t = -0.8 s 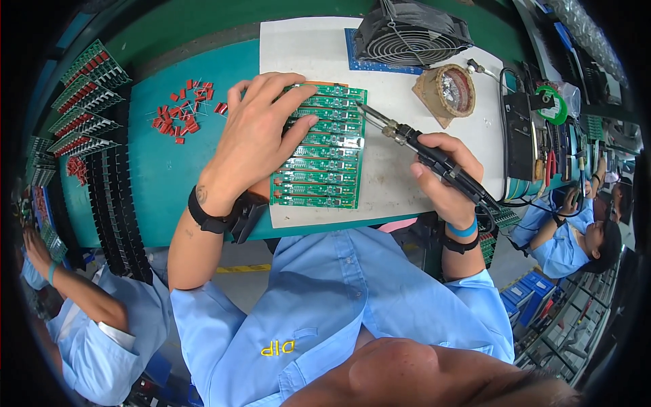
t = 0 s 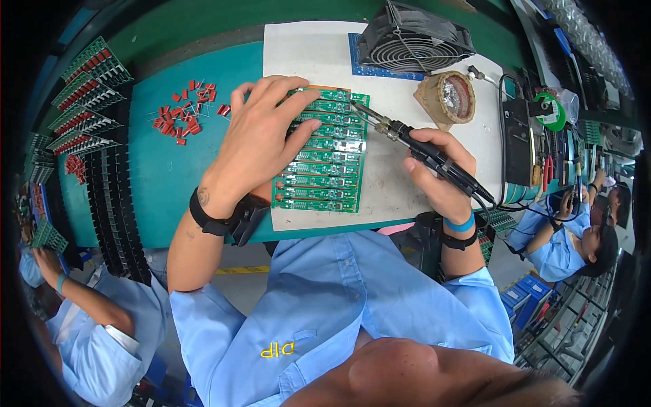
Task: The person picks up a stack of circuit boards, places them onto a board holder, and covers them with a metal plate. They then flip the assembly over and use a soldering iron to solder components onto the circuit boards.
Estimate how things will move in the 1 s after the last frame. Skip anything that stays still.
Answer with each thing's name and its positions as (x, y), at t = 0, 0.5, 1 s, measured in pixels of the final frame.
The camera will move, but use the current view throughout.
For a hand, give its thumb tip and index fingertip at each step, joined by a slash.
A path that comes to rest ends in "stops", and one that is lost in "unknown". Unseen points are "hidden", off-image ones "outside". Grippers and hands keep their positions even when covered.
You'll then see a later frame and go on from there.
black soldering iron: (425, 154) (444, 159) (470, 153)
green circuit board panel: (322, 152) (322, 152) (310, 146)
left hand: (312, 124)/(315, 97) (310, 123)/(312, 91) (299, 113)/(279, 86)
right hand: (406, 164)/(412, 133) (430, 175)/(443, 147) (454, 164)/(475, 145)

